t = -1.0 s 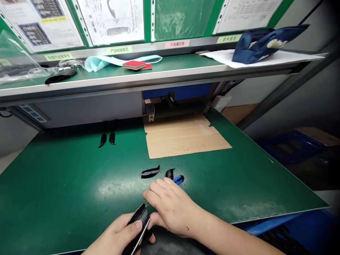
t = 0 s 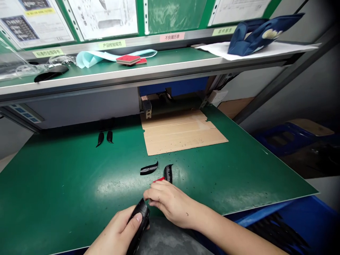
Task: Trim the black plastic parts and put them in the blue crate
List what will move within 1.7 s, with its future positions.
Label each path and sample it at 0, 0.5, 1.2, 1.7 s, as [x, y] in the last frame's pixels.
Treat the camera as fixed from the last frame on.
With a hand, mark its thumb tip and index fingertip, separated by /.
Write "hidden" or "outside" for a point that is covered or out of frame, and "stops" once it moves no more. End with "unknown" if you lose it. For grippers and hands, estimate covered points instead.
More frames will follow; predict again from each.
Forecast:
blue utility knife: [173, 180] [171, 178] [151, 205] [174, 184]
bunch of black plastic parts: [138, 225] [138, 229] [133, 219] [133, 218]
left hand: [142, 210]/[148, 214] [144, 215]/[153, 219] [135, 203]/[139, 199] [135, 202]/[140, 199]
right hand: [150, 202]/[147, 202] [145, 221]/[151, 199] [150, 227]/[150, 209] [141, 219]/[151, 201]

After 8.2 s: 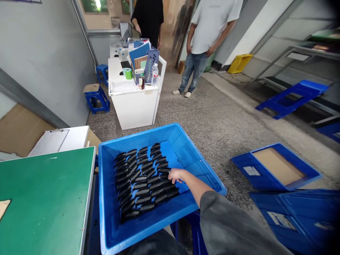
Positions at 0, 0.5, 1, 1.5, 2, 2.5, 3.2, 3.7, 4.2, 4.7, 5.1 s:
blue utility knife: hidden [180, 187] [138, 236] outside outside hidden hidden hidden hidden hidden hidden

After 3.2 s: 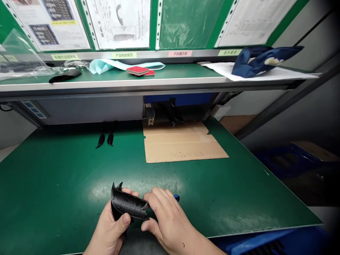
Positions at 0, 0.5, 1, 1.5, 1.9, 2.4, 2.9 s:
blue utility knife: [173, 199] [179, 201] [183, 209] [161, 225] [158, 224] [154, 228] [175, 209]
curved black plastic part: [128, 204] [128, 215] [130, 221] [133, 227] [133, 228] [128, 203] [130, 204]
curved black plastic part: [126, 195] [126, 205] [128, 209] [128, 213] [127, 214] [127, 219] [131, 216]
left hand: [128, 208]/[128, 191] [130, 222]/[127, 201] [134, 228]/[130, 206] [137, 233]/[131, 209] [136, 235]/[129, 210] [129, 206]/[125, 191] [132, 205]/[127, 191]
right hand: [142, 230]/[143, 205] [141, 225]/[152, 216] [141, 231]/[154, 224] [152, 243]/[159, 232] [156, 246]/[154, 231] [141, 253]/[148, 230] [139, 232]/[147, 215]

